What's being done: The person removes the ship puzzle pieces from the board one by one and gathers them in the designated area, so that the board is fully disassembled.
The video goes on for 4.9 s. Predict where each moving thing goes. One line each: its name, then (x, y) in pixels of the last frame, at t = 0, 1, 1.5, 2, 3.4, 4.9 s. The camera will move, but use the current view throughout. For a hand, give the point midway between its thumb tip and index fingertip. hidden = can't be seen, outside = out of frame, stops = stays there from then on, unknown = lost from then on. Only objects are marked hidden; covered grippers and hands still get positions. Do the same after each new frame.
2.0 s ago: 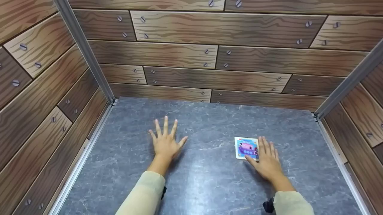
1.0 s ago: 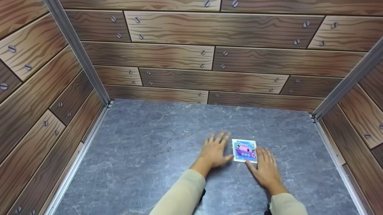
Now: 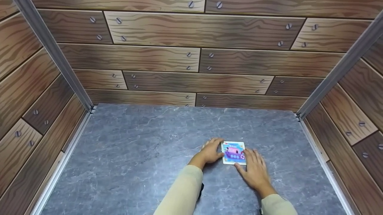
blue, white and red corner puzzle piece: (226, 146) (226, 146) (226, 146) (226, 147) (225, 146) (204, 145)
left hand: (228, 148) (229, 149) (231, 149) (231, 148) (229, 146) (208, 147)

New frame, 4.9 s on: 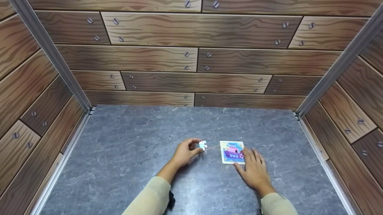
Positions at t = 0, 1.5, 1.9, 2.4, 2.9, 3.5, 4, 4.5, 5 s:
blue, white and red corner puzzle piece: (203, 145) (177, 147) stops
left hand: (207, 147) (184, 149) (185, 150) (186, 150) (183, 145) (214, 140) (234, 147) stops

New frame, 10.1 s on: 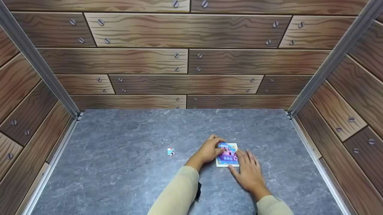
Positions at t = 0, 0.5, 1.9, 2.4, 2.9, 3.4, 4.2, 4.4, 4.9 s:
blue and pink edge puzzle piece: (223, 146) (217, 147) (185, 149) stops
left hand: (230, 147) (224, 148) (193, 151) (192, 151) (192, 151) (192, 150) (207, 138) (215, 139) (227, 145)

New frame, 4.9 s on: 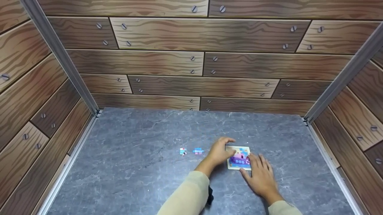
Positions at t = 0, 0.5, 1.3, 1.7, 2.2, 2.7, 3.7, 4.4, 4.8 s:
light blue and yellow corner puzzle piece: (245, 152) (245, 152) (245, 152) (245, 152) (242, 149) (240, 149) (225, 143) (212, 151) (212, 151)
left hand: (239, 148) (245, 151) (245, 152) (245, 152) (243, 149) (242, 150) (228, 145) (216, 152) (216, 152)

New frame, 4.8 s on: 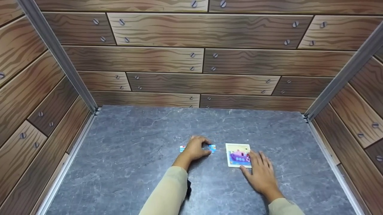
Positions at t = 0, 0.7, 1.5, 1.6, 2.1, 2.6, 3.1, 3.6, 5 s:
left hand: (216, 149) (216, 150) (232, 151) (235, 154) stops

